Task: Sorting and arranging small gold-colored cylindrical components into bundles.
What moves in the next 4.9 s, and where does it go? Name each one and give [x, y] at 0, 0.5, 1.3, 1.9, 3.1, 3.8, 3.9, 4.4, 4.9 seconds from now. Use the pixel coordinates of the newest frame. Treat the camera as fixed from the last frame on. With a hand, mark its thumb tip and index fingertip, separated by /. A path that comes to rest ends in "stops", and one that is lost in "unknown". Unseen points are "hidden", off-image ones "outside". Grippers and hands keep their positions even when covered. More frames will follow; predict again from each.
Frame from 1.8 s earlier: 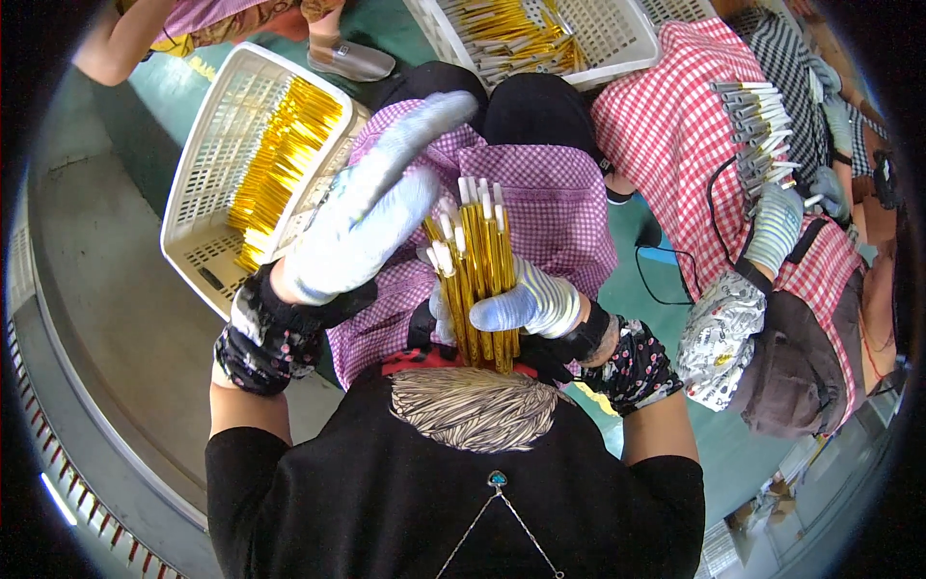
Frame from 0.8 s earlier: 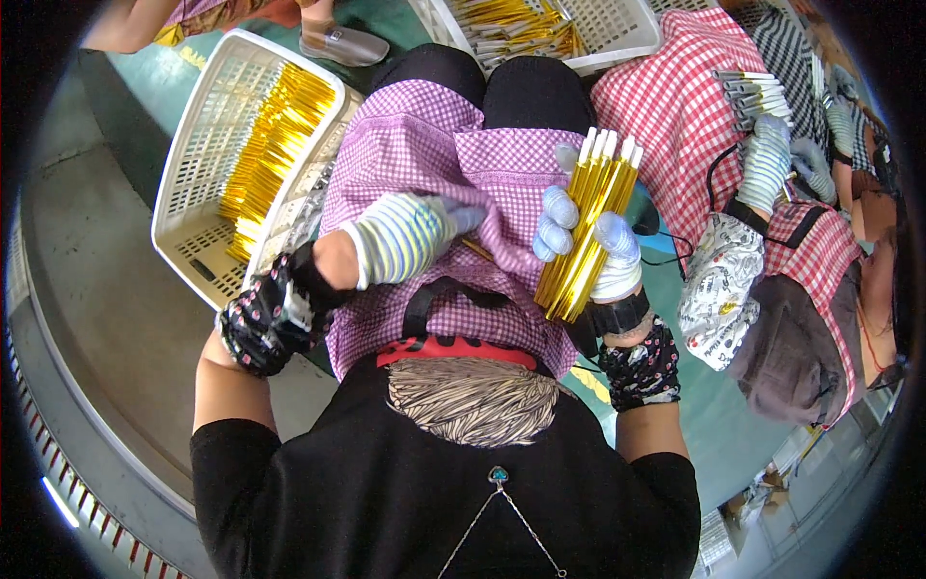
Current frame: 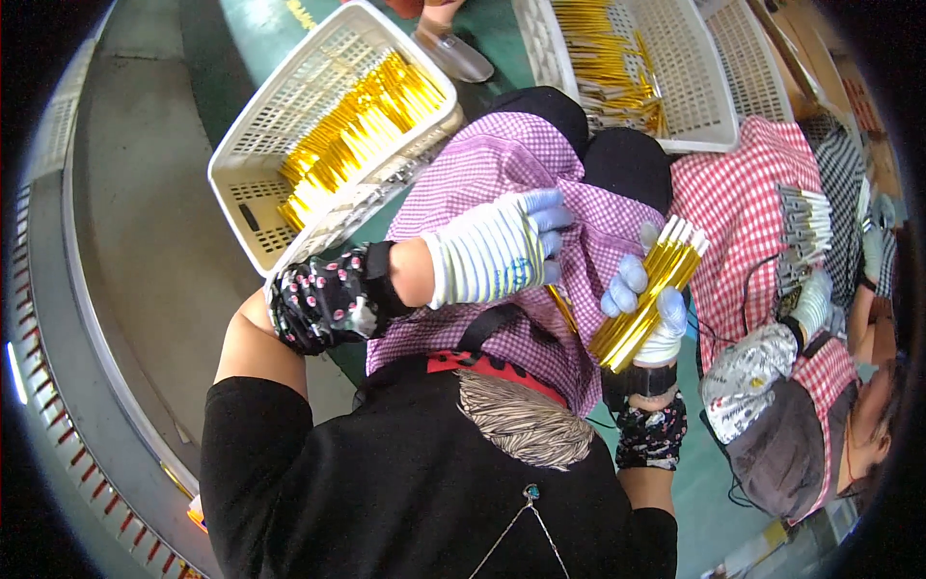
bundle of gold sticks with white tips: [651, 292] [576, 301] [558, 304] [560, 299] [550, 163] [436, 130] [438, 123] [377, 106] [359, 133]
left hand: [535, 276]/[550, 266] [543, 248]/[604, 271] [559, 288]/[641, 222] [570, 238]/[554, 145] [557, 199]/[563, 117] [431, 129]/[445, 73] [432, 121]/[457, 69] [370, 94]/[385, 80] [337, 107]/[353, 103]
right hand: [671, 298]/[641, 227] [590, 283]/[539, 255] [571, 326]/[514, 250] [576, 317]/[515, 294] [588, 131]/[563, 107] [406, 123]/[436, 69] [404, 117]/[432, 58] [373, 96]/[370, 73] [340, 115]/[351, 111]

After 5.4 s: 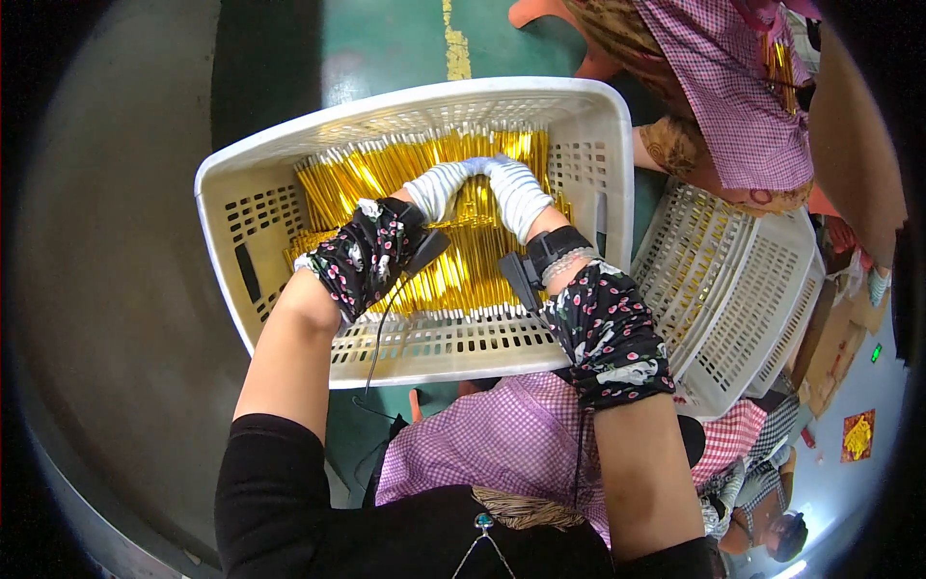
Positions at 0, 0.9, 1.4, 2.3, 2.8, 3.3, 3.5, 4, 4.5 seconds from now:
bundle of gold sticks with white tips: [475, 188] [478, 161] hidden hidden hidden hidden hidden hidden hidden
bundle of gold sticks with silver caps: hidden hidden [691, 317] [691, 317] [691, 317] [655, 282] [681, 314] [707, 317] [762, 384]
left hand: [480, 180]/[494, 169] [469, 169]/[449, 174] [429, 120]/[432, 107] [675, 304]/[673, 289] [648, 258]/[629, 241] [642, 248]/[612, 229] [651, 280]/[629, 263] [681, 288]/[662, 278] [740, 328]/[728, 318]
right hand: [475, 167]/[464, 164] [571, 225]/[557, 175] [781, 353]/[780, 325] [662, 298]/[655, 296] [642, 272]/[637, 271] [653, 167]/[648, 168] [646, 281]/[642, 278] [654, 279]/[645, 276] [714, 316]/[718, 304]

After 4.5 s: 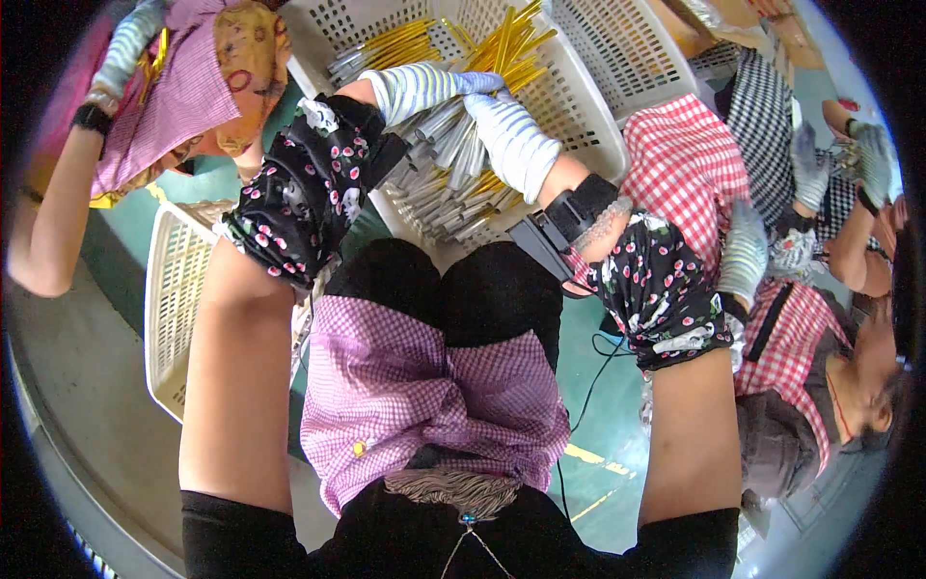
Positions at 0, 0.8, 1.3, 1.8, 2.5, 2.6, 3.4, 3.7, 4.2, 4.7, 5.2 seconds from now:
bundle of gold sticks with silver caps: [470, 104] [406, 543] [418, 513] [431, 470] [432, 455] [432, 456] [421, 444] [421, 444] [411, 447] [413, 461] [416, 478]
left hand: [496, 87]/[499, 94] [421, 482]/[422, 377] [411, 476]/[452, 410] [409, 453]/[447, 407] [417, 451]/[458, 417] [418, 452]/[457, 417] [339, 339]/[326, 313] [289, 372]/[291, 321] [309, 442]/[309, 384] [355, 451]/[352, 406] [392, 445]/[399, 423]
right hand: [469, 118]/[462, 104] [406, 466]/[389, 446] [433, 477]/[415, 463] [489, 387]/[519, 349] [638, 338]/[660, 322] [625, 343]/[651, 321] [476, 347]/[486, 330] [486, 374]/[490, 350] [467, 429]/[459, 398] [467, 425]/[432, 398] [438, 418]/[427, 390]

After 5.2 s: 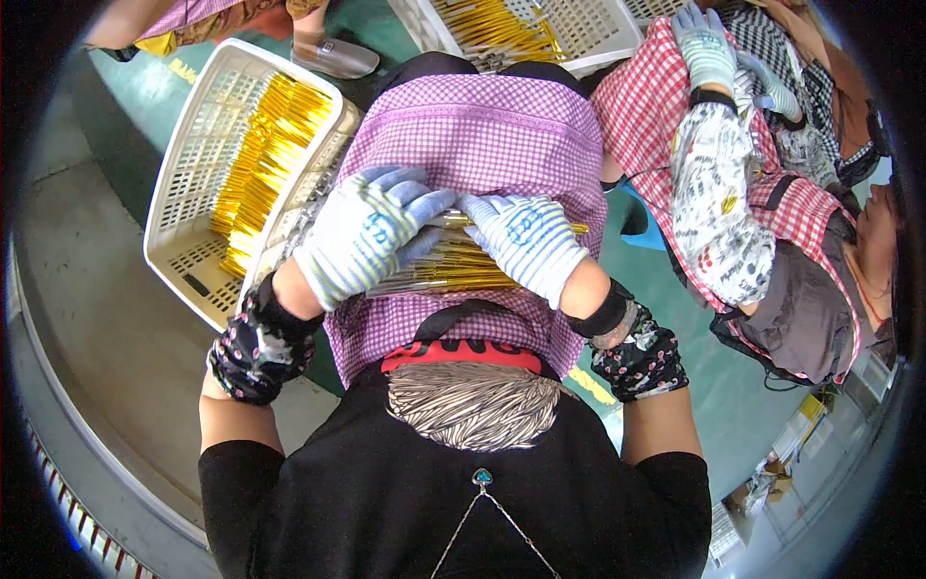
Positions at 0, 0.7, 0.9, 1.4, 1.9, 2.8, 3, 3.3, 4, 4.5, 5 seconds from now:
gold stick with white tip: hidden [486, 178] [487, 176] [487, 204] [491, 220] [501, 221] [542, 190] [490, 172] [488, 191] stops
bunch of silver and gold caps: hidden hidden hidden hidden hidden hidden [399, 186] [405, 193] [418, 209] [428, 221] [427, 224]
left hand: [431, 230]/[446, 192] [438, 172]/[461, 141] [428, 188]/[439, 155] [430, 232]/[447, 197] [433, 253]/[450, 228] [418, 242]/[429, 209] [401, 225]/[409, 200] [432, 213]/[444, 185] [432, 208]/[459, 182] [443, 252]/[458, 235] [435, 241]/[440, 225]
right hand: [479, 226]/[468, 197] [500, 195]/[506, 174] [496, 192]/[518, 180] [498, 221]/[515, 204] [499, 237]/[524, 218] [518, 250]/[527, 229] [545, 213]/[553, 194] [519, 198]/[506, 162] [491, 224]/[495, 208] [495, 245]/[522, 225] [494, 242]/[509, 221]

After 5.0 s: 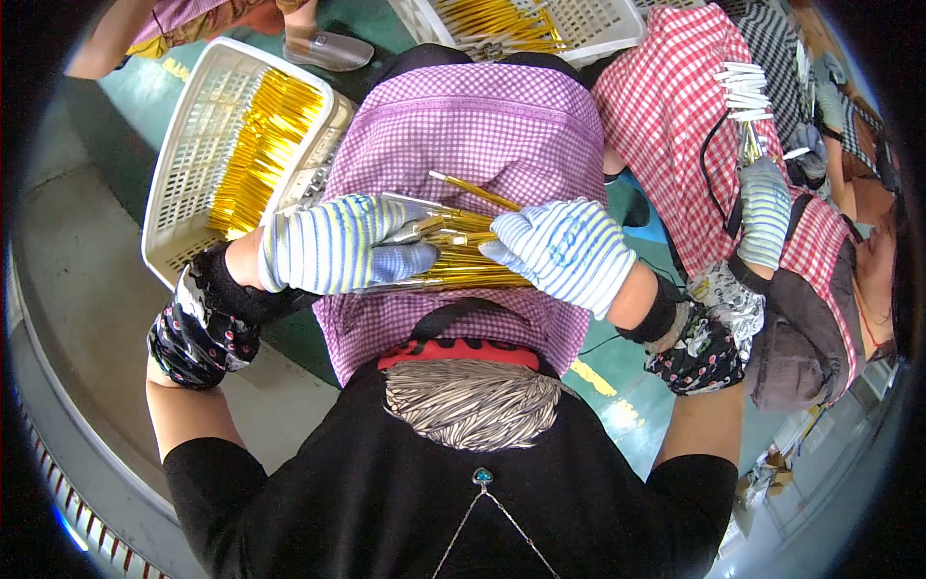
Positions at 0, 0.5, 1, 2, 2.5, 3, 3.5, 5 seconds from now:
gold stick with white tip: [485, 237] [492, 178] [498, 192] [498, 192] hidden hidden hidden hidden
bunch of silver and gold caps: [420, 229] [384, 213] [400, 256] [401, 192] [408, 208] [416, 225] [424, 243] [424, 222]
left hand: [427, 248]/[434, 228] [376, 222]/[382, 197] [392, 276]/[399, 242] [403, 217]/[405, 186] [427, 216]/[431, 204] [425, 221]/[449, 199] [436, 300]/[457, 256] [419, 239]/[425, 202]
right hand: [490, 246]/[507, 222] [509, 204]/[505, 172] [462, 269]/[468, 244] [523, 191]/[522, 159] [483, 238]/[487, 224] [496, 262]/[475, 238] [499, 269]/[513, 244] [473, 236]/[486, 227]

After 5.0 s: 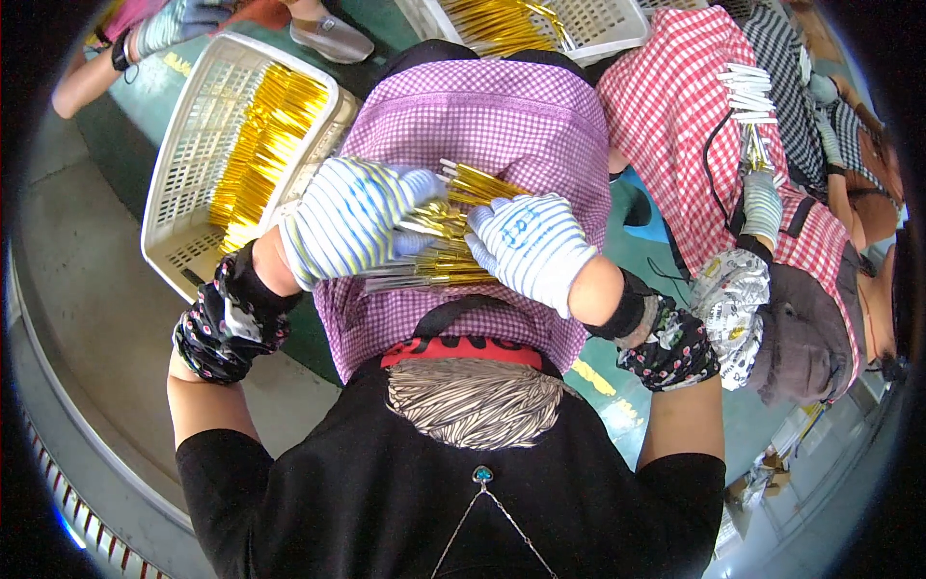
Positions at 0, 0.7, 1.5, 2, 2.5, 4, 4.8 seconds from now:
bunch of silver and gold caps: [425, 220] [426, 235] [426, 254] [412, 255] [406, 244] [457, 90] [742, 124]
left hand: [421, 238]/[427, 199] [426, 227]/[452, 205] [433, 304]/[455, 253] [409, 292]/[442, 233] [393, 264]/[405, 224] [476, 137]/[475, 79] [391, 201]/[395, 118]
right hand: [476, 234]/[489, 226] [498, 262]/[474, 242] [504, 265]/[506, 241] [498, 264]/[511, 242] [510, 243]/[528, 230] [483, 80]/[444, 57] [754, 130]/[747, 119]

